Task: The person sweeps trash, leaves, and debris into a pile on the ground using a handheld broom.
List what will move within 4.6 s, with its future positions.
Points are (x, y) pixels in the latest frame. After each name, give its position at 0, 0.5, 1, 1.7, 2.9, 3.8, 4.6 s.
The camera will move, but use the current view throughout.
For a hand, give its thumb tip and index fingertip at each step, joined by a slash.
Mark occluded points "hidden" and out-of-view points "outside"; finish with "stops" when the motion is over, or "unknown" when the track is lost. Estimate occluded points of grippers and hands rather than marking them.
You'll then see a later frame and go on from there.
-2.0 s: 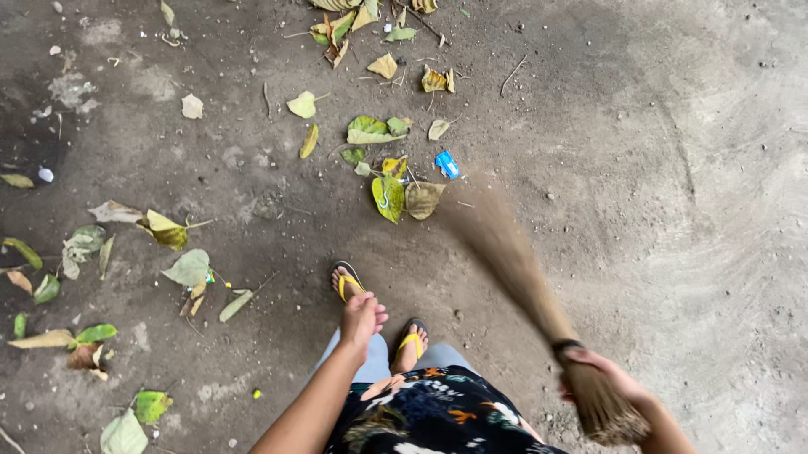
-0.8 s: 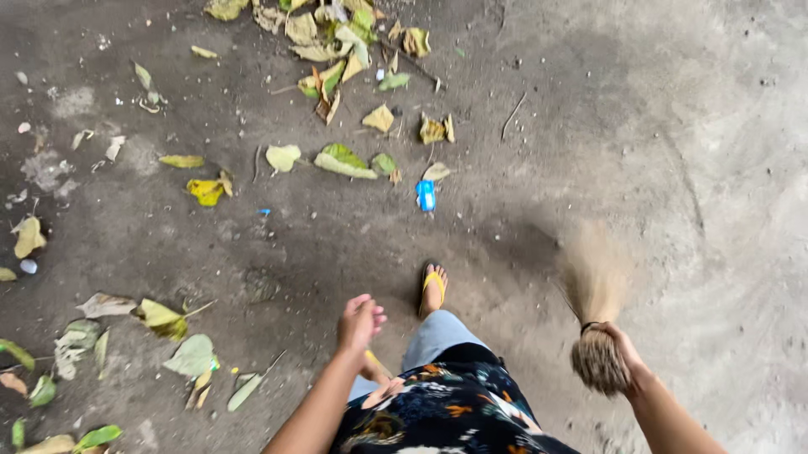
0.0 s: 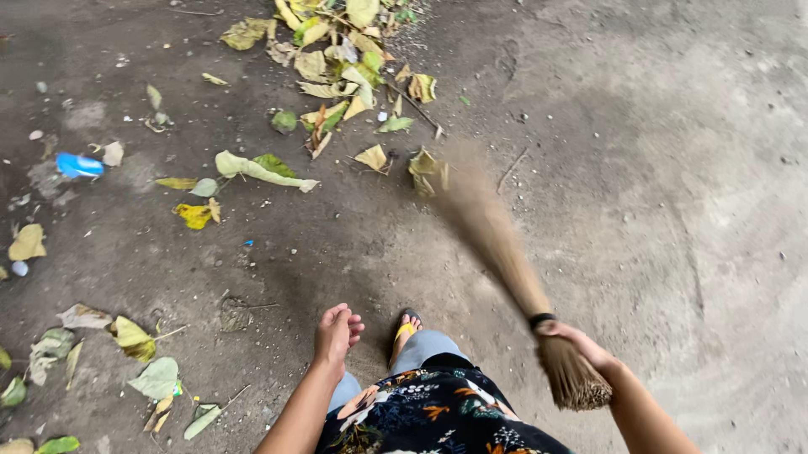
stick broom: (518, 284) (411, 256) (537, 209) (356, 145) (494, 62) outside (260, 15)
silvery plastic wrapper: (341, 52) (341, 52) (341, 52) (341, 52) (341, 52) outside outside
left hand: (346, 312)/(348, 306) (337, 283)/(337, 277) (363, 203)/(366, 202) (329, 154)/(333, 155) (381, 80)/(382, 84) outside/(363, 34) (329, 12)/(305, 49)
right hand: (544, 325)/(533, 347) (432, 281)/(427, 297) (540, 238)/(525, 254) (406, 176)/(408, 194) (528, 79)/(518, 113) outside/(360, 31) (331, 20)/(330, 55)

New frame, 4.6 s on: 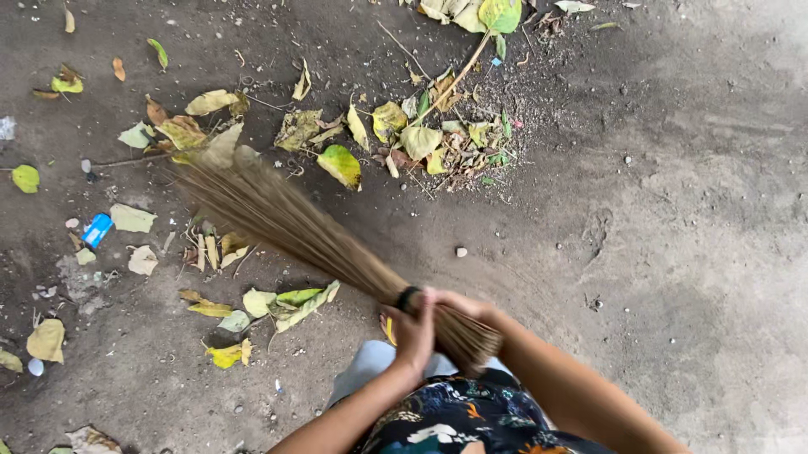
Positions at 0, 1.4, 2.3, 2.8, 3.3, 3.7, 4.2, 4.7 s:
stick broom: (347, 259) (550, 156) (492, 151) (346, 134) (461, 162) (416, 77) (539, 141) (573, 66)
left hand: (431, 295)/(388, 297) (413, 191)/(417, 191) (520, 166)/(509, 193) (424, 156)/(385, 183) (453, 141)/(455, 167) (492, 105)/(438, 128) (540, 134)/(531, 151) (547, 112)/(523, 116)
right hand: (430, 295)/(416, 316) (553, 195)/(543, 206) (510, 181)/(483, 198) (419, 166)/(400, 190) (447, 167)/(426, 180) (485, 122)/(464, 138) (530, 145)/(506, 163) (601, 105)/(585, 124)

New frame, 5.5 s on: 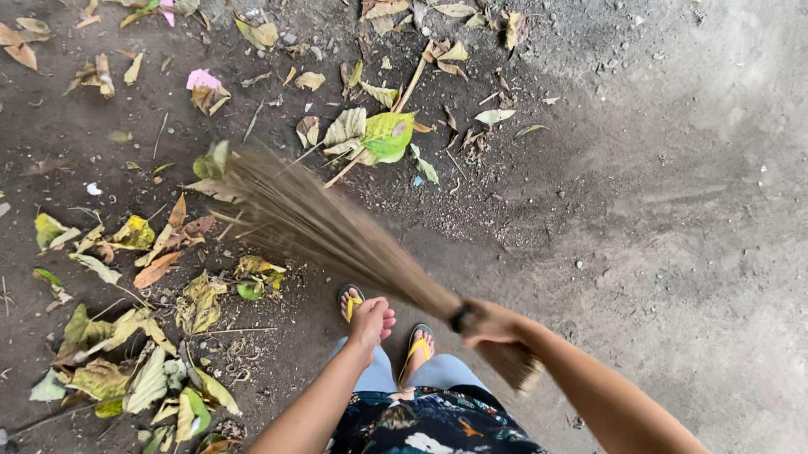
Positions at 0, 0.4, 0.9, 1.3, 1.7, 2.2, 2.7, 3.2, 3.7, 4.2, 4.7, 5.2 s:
stick broom: (391, 271) (543, 290) (414, 246) (593, 266) (442, 194) (644, 200) (472, 171) (620, 139) (419, 86) (569, 81) (559, 52) (562, 22)
long thin branch: (376, 136) (376, 136) (322, 132) (343, 116) (366, 105) (386, 94) (379, 88) (358, 78) (282, 28) (236, 126) stops
left hand: (383, 303)/(389, 302) (358, 289)/(364, 288) (362, 271)/(368, 272) (390, 236)/(392, 236) (418, 217)/(419, 219) (423, 198)/(423, 200) (434, 183)/(436, 187) (413, 135)/(416, 142) (388, 109)/(392, 116) (395, 95)/(397, 103) (450, 57)/(451, 65) (461, 37)/(460, 47)
right hand: (466, 341)/(459, 312) (505, 300)/(492, 315) (465, 305)/(462, 305) (559, 256)/(542, 274) (484, 227)/(480, 239) (581, 202)/(567, 216) (537, 211)/(527, 213) (592, 135)/(572, 150) (473, 125)/(466, 127) (544, 85)/(530, 103) (603, 88)/(595, 94) (546, 27)/(535, 51)

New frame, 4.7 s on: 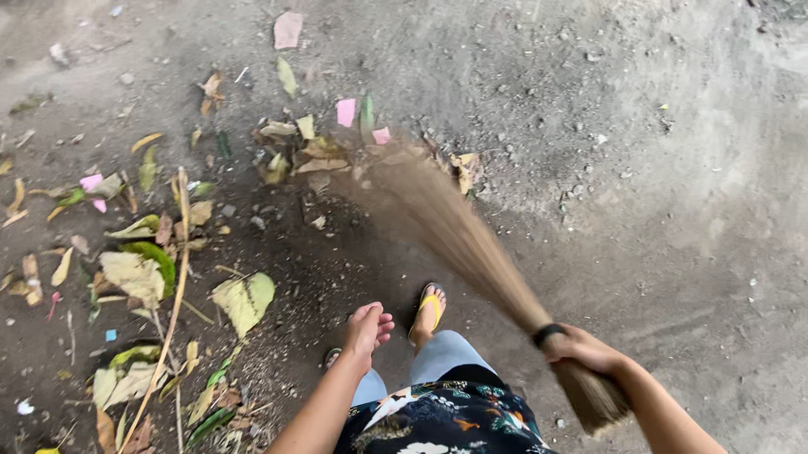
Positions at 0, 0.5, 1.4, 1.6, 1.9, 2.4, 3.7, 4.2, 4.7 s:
stick broom: (499, 284) (501, 241) (536, 176) (390, 178) (348, 155) (300, 203) (330, 21) (201, 31) (93, 81)
left hand: (376, 309)/(380, 306) (386, 286)/(388, 286) (390, 223)/(394, 225) (357, 203)/(365, 214) (402, 133)/(403, 168) (341, 164)/(329, 212) (334, 15)/(347, 35) (233, 34)/(234, 77) (219, 154)/(221, 163)
right hand: (547, 353)/(543, 335) (483, 254)/(476, 267) (517, 175)/(504, 190) (395, 189)/(390, 204) (388, 172)/(387, 190) (384, 155)/(379, 176) (351, 29)/(355, 58) (256, 10)/(274, 38) (105, 75)/(140, 100)

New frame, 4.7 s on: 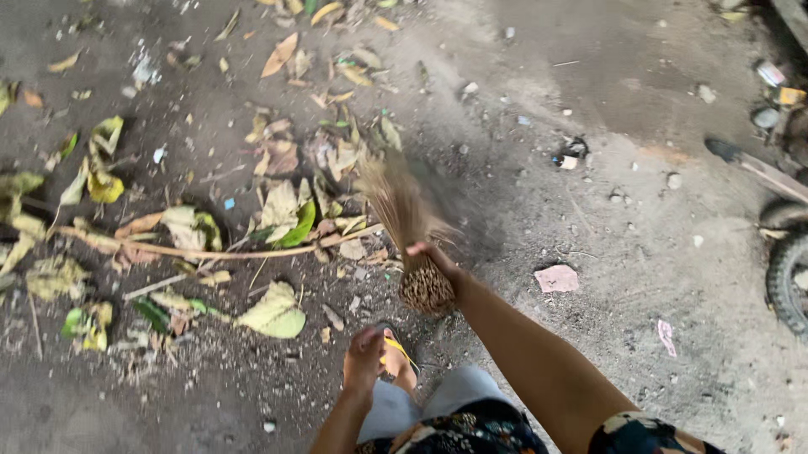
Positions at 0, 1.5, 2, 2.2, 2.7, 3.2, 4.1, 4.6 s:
stick broom: (410, 237) (456, 252) (455, 159) (473, 195) (417, 176) (379, 363) (323, 371) (257, 156)
long thin branch: (221, 255) (221, 255) (221, 255) (221, 255) (221, 255) (221, 255) (221, 255) (166, 221)
left hand: (379, 338)/(375, 331) (422, 349)/(416, 345) (418, 340)/(411, 337) (417, 332)/(411, 329) (413, 327)/(407, 323) (353, 334)/(351, 329) (332, 362)/(328, 361) (339, 341)/(334, 343)
right hand: (417, 251)/(406, 274) (496, 233)/(507, 253) (486, 189)/(493, 197) (503, 187)/(509, 205) (439, 210)/(450, 216) (394, 308)/(409, 324) (329, 327)/(345, 337) (285, 186)/(300, 197)

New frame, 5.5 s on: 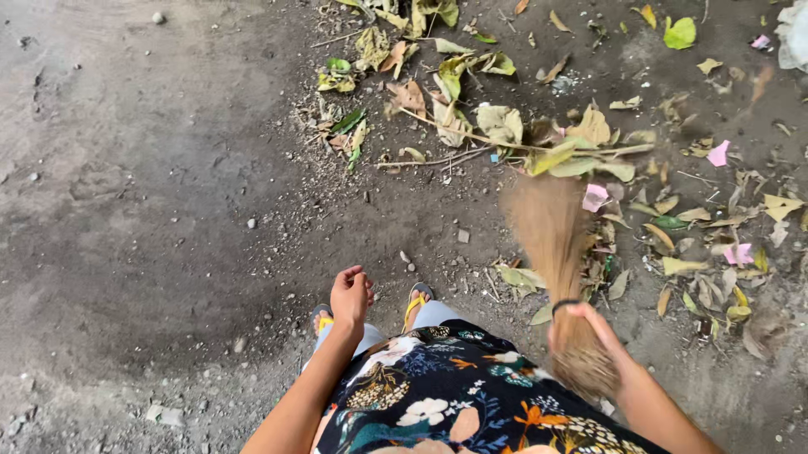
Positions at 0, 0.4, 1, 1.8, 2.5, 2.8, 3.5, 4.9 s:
stick broom: (564, 280) (567, 296) (351, 221) (357, 142) (392, 63) (333, 113) (496, 70) (269, 52)
long thin branch: (524, 148) (524, 148) (524, 148) (524, 148) (524, 148) (524, 148) outside outside
left hand: (362, 276)/(361, 270) (373, 268)/(372, 263) (325, 235)/(325, 231) (278, 212)/(279, 209) (292, 195)/(290, 194) (308, 175)/(307, 175) (324, 170)/(322, 169) (259, 124)/(259, 127)
right hand: (570, 312)/(555, 324) (585, 307)/(572, 323) (379, 230)/(366, 254) (353, 161)/(348, 181) (371, 90)/(371, 105) (358, 118)/(355, 146) (462, 94)/(454, 109) (285, 35)/(276, 59)

